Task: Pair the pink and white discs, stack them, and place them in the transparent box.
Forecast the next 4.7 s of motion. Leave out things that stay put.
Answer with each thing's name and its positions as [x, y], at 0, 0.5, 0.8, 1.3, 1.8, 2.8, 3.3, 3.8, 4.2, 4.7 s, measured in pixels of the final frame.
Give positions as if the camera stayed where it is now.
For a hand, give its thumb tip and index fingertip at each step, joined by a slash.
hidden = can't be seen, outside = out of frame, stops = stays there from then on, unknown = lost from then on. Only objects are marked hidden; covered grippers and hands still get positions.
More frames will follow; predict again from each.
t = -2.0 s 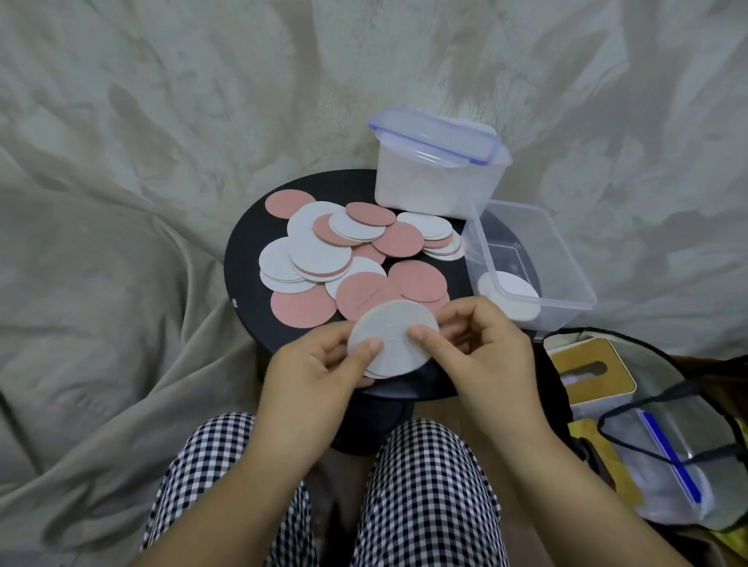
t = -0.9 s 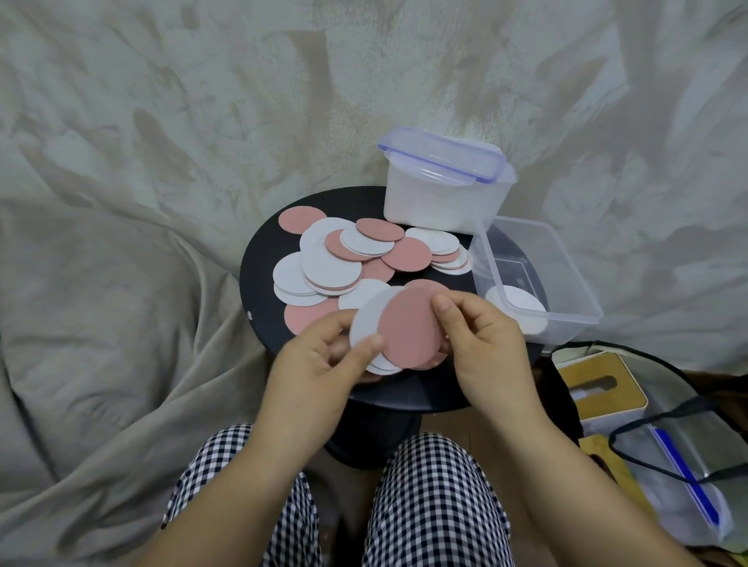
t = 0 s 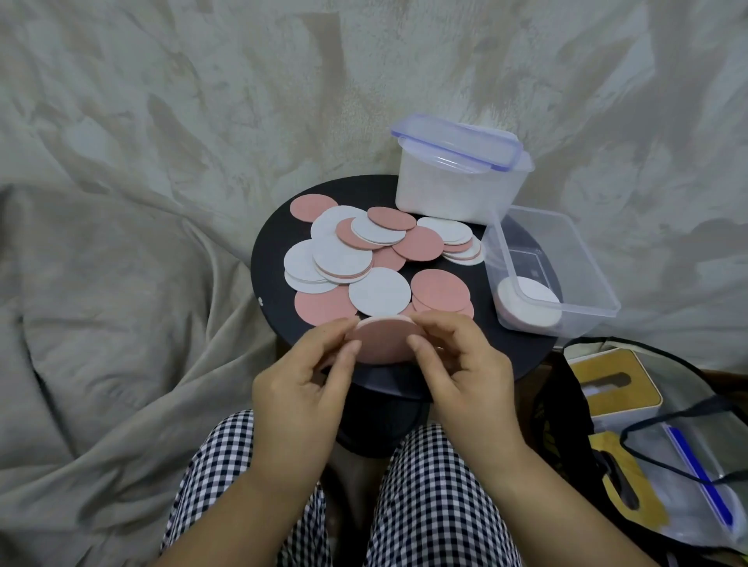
pink disc: [383, 341] [383, 347] [388, 344] [606, 261] [570, 269] [540, 295] [541, 295] [533, 298] stops
white disc: [380, 292] [380, 292] [380, 292] [380, 292] [380, 292] [380, 292] [380, 292] [380, 292] [380, 292] [393, 277]
left hand: [359, 344]/[361, 319] [356, 352]/[347, 315] [364, 347]/[349, 311] [529, 307]/[518, 279] [544, 304]/[530, 295] [542, 304]/[528, 299] [540, 304]/[527, 299] [538, 304]/[525, 294] [430, 250]/[440, 247] [380, 314]/[385, 298]
right hand: [411, 340]/[407, 314] [413, 344]/[411, 312] [415, 343]/[413, 308] [626, 258]/[639, 236] [570, 254]/[558, 241] [526, 285]/[508, 282] [528, 277]/[501, 277] [521, 264]/[508, 269] [473, 243]/[463, 242] [408, 325]/[412, 281]

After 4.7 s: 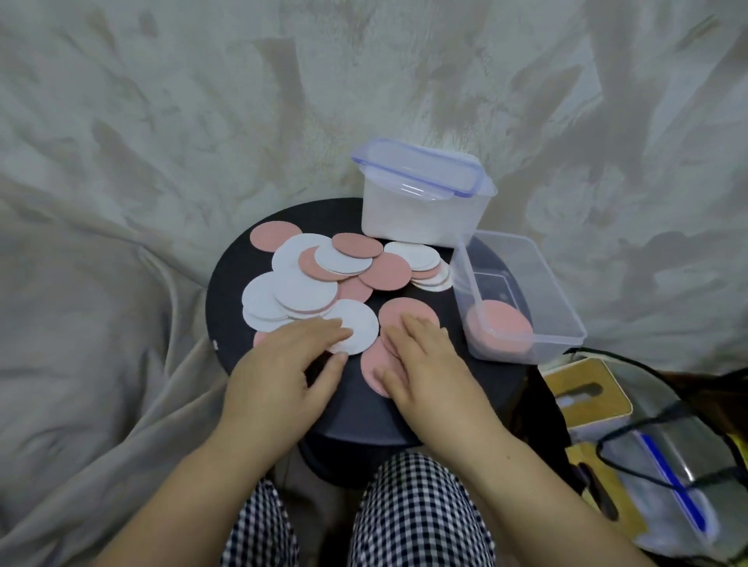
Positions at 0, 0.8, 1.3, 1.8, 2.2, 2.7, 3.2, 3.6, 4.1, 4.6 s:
white disc: [349, 326] [351, 325] [326, 319] [325, 321] [356, 340] [297, 326] [318, 333] [329, 346] hidden hidden
pink disc: [408, 318] [406, 328] [396, 342] [404, 329] [393, 347] [323, 326] [341, 333] hidden hidden hidden
pink disc: [409, 349] [409, 349] [409, 349] [409, 349] [409, 350] [409, 351] [389, 344] [362, 359] [343, 374] [345, 377]
left hand: [343, 356]/[350, 334] [352, 348]/[336, 354] [296, 325]/[308, 315] [304, 324]/[318, 318] [352, 350]/[357, 331] [301, 335]/[298, 320] [327, 345]/[325, 329] [337, 368]/[346, 339] [306, 377]/[309, 329] [313, 383]/[309, 343]
right hand: [376, 362]/[379, 313] [391, 368]/[397, 321] [388, 361]/[393, 315] [420, 324]/[399, 316] [415, 316]/[418, 316] [398, 381]/[404, 333] [417, 324]/[401, 321] [378, 354]/[380, 309] [372, 370]/[364, 322] [374, 369]/[365, 351]

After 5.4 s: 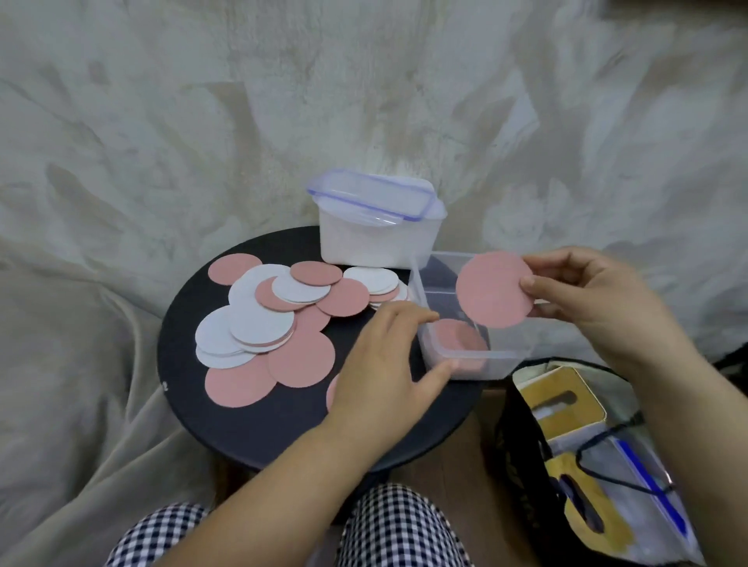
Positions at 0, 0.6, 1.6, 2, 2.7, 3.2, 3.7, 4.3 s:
pink disc: [496, 289] [463, 327] [461, 343] [463, 344] [456, 343] stops
pink disc: [300, 358] [300, 358] [300, 358] [300, 358] [307, 358] [306, 436] [316, 382] [278, 388]
pink disc: [335, 393] [335, 393] [335, 393] [335, 393] [356, 402] [380, 426] [359, 413] [280, 379]
left hand: [455, 361]/[439, 312] [458, 356]/[445, 343] [459, 356]/[445, 346] [457, 357]/[444, 345] [320, 394]/[304, 371] [307, 482]/[311, 446] [288, 373]/[306, 367] [263, 370]/[266, 364]
right hand: [519, 280]/[518, 266] [465, 307]/[456, 298] [457, 329]/[441, 320] [458, 331]/[441, 319] [336, 423]/[328, 368] [378, 459]/[370, 414] [379, 388]/[364, 380] [374, 479]/[361, 422]

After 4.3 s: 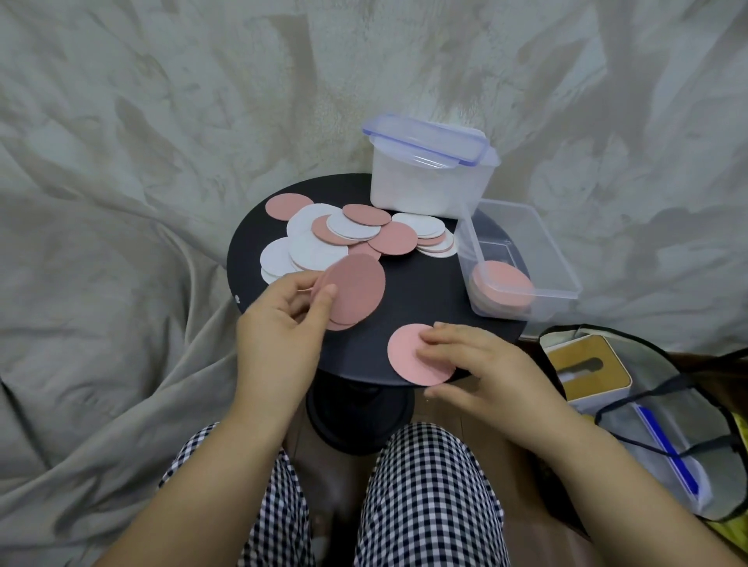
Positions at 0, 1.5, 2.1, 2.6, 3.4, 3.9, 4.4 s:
pink disc: [421, 354] [394, 316] [398, 319] [506, 274] [514, 270] [509, 282] [509, 283]
left hand: [331, 285]/[336, 277] [367, 320]/[375, 293] [366, 326]/[367, 292] [447, 298]/[442, 268] [505, 288]/[499, 284] stops
right hand: [421, 391]/[410, 344] [420, 314]/[417, 280] [428, 324]/[424, 289] [526, 280]/[534, 244] [530, 255]/[503, 246] [516, 266]/[492, 258] [505, 279]/[488, 261]

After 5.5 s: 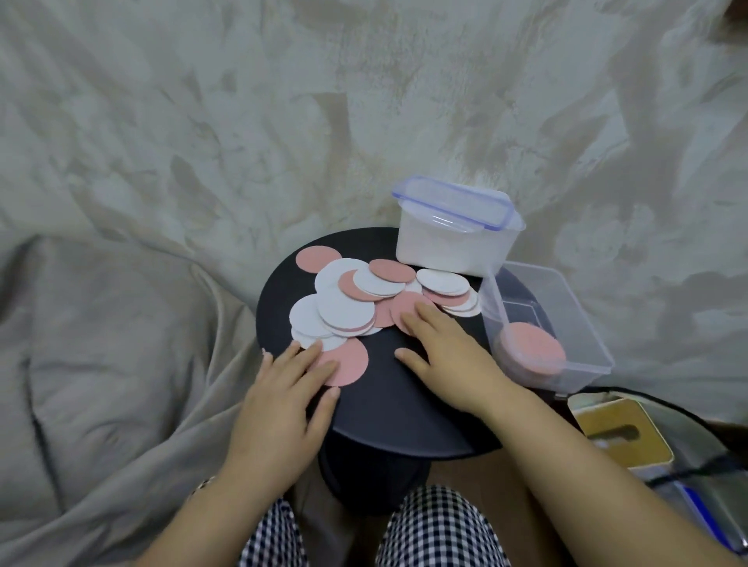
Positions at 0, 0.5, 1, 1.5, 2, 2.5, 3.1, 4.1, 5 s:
pink disc: [339, 361] [354, 401] [381, 390] [301, 375] [286, 363] [382, 364] hidden hidden hidden
pink disc: [410, 311] [424, 391] [432, 403] [312, 357] [296, 345] [390, 355] hidden hidden hidden
white disc: [345, 309] [345, 309] [345, 309] [345, 309] [362, 330] [415, 359] [424, 382] [425, 384] [556, 327]
left hand: [330, 389]/[329, 373] [356, 441]/[345, 419] [360, 384]/[365, 385] [297, 359]/[299, 345] [280, 348]/[285, 334] [387, 363]/[391, 346] [396, 386]/[406, 332] [393, 382]/[402, 357] [531, 360]/[528, 349]
right hand: [396, 346]/[401, 305] [418, 453]/[406, 388] [444, 385]/[444, 383] [368, 345]/[366, 318] [373, 350]/[363, 334] [436, 344]/[424, 330] [447, 378]/[444, 330] [446, 386]/[444, 354] [573, 316]/[560, 301]

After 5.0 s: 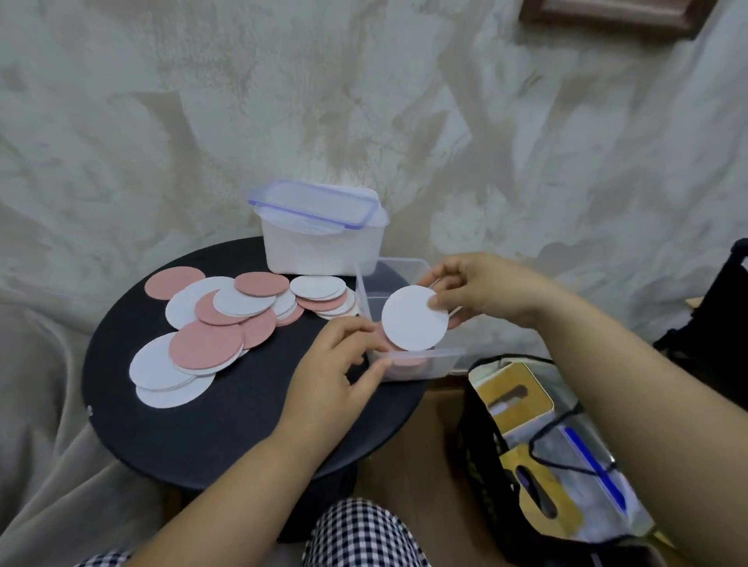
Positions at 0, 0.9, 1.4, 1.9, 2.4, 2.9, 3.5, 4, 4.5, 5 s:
white disc: [415, 318] [403, 339] stops
pink disc: [206, 344] [206, 344] [206, 344] [206, 344] [213, 351] [189, 347] [208, 367] [128, 389] [131, 396] [243, 407]
pink disc: [261, 283] [261, 283] [261, 283] [261, 283] [262, 294] [286, 361] [261, 371] [147, 363] [150, 368] [263, 372]
white disc: [242, 300] [242, 300] [242, 300] [242, 300] [242, 300] [240, 360] [221, 409] [233, 380] [257, 371] [282, 396]
left hand: [389, 357]/[389, 345] [388, 356]/[387, 348] [390, 359]/[388, 348] [229, 342]/[237, 315] [215, 377]/[215, 360] [170, 369]/[191, 357] [184, 354]/[209, 356] [104, 363]/[121, 365] [107, 370]/[124, 367] [241, 379]/[253, 369]
right hand: [430, 304]/[418, 291] [405, 324]/[394, 316] [397, 337]/[391, 314] [284, 311]/[274, 289] [254, 329]/[255, 295] [282, 386]/[283, 376] [285, 368]/[269, 355] [234, 413]/[246, 350] [285, 353]/[274, 361] [300, 355]/[287, 347]

